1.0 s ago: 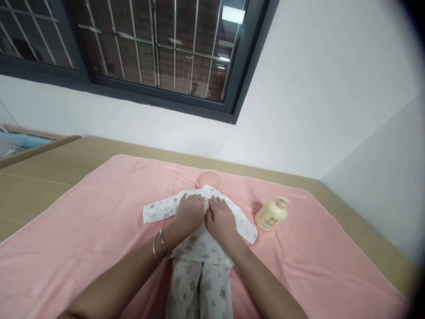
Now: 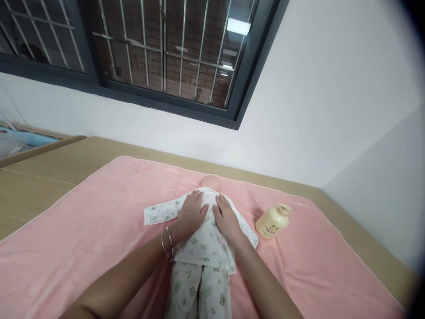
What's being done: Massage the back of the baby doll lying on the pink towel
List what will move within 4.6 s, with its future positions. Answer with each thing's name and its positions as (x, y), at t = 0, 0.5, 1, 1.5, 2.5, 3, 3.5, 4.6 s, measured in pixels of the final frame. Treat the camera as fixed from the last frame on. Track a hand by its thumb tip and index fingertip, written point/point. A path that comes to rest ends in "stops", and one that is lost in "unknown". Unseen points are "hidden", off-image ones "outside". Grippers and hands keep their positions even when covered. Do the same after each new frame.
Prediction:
left hand: (207, 205)/(205, 195) (203, 200)/(205, 194) (204, 203)/(207, 196) (204, 203)/(207, 195) (205, 206)/(207, 198) (205, 206)/(206, 197) (205, 204)/(207, 193) (166, 173)/(177, 175)
right hand: (214, 207)/(215, 198) (214, 203)/(215, 194) (213, 204)/(213, 195) (213, 204)/(214, 195) (213, 207)/(215, 197) (214, 205)/(215, 195) (212, 206)/(214, 195) (197, 219)/(198, 200)

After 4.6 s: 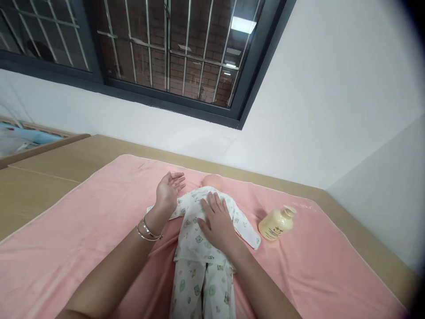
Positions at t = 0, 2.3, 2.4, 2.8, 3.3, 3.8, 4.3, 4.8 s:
left hand: (169, 172)/(179, 174) (265, 185)/(271, 188) (264, 183)/(275, 190) (268, 189)/(279, 194) (234, 200)/(246, 203) (218, 194)/(230, 187) (201, 193)/(225, 188) (226, 205)/(241, 202)

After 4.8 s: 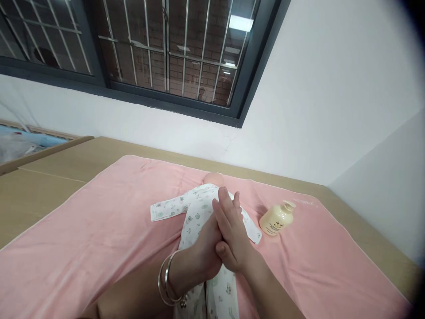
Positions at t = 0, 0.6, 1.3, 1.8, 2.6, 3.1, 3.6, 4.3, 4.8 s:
left hand: (225, 199)/(241, 196) (198, 178)/(205, 179) (198, 187)/(205, 191) (198, 187)/(205, 191) (208, 195)/(210, 193) (211, 196)/(212, 191) (210, 197)/(210, 193) (209, 199)/(209, 199) (209, 197)/(208, 190)
right hand: (214, 245)/(215, 200) (213, 208)/(207, 195) (209, 216)/(212, 202) (212, 207)/(215, 194) (215, 211)/(214, 199) (217, 196)/(219, 193) (219, 197)/(220, 193) (217, 202)/(217, 195) (218, 196)/(219, 193)

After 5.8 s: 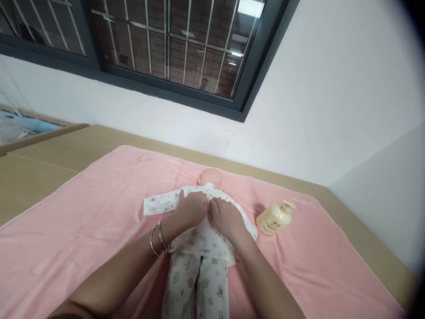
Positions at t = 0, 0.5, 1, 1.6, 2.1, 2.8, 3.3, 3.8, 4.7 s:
baby doll in white patterned pajamas: (202, 231) (201, 231) (201, 229) (202, 228) (202, 229) (201, 229) (201, 230) (202, 230) (198, 201)
left hand: (206, 200)/(205, 202) (206, 199)/(206, 199) (203, 197)/(204, 191) (205, 192)/(204, 185) (205, 193)/(205, 185) (198, 179)/(203, 180) (195, 176)/(191, 169) (196, 177)/(193, 170) (268, 182)/(276, 186)
right hand: (213, 200)/(212, 205) (211, 202)/(211, 198) (211, 197)/(215, 190) (214, 193)/(218, 187) (214, 195)/(218, 188) (207, 198)/(212, 183) (202, 203)/(202, 190) (203, 203)/(202, 191) (281, 204)/(282, 194)

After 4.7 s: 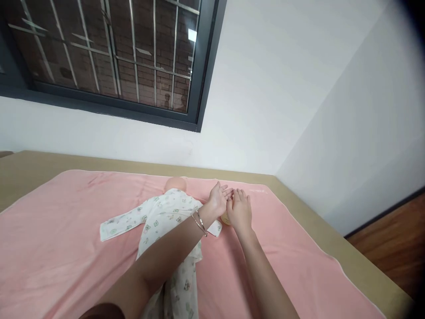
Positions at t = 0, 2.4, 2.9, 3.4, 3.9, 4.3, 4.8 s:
right hand: (232, 198)/(233, 189) (173, 219)/(175, 183) unknown

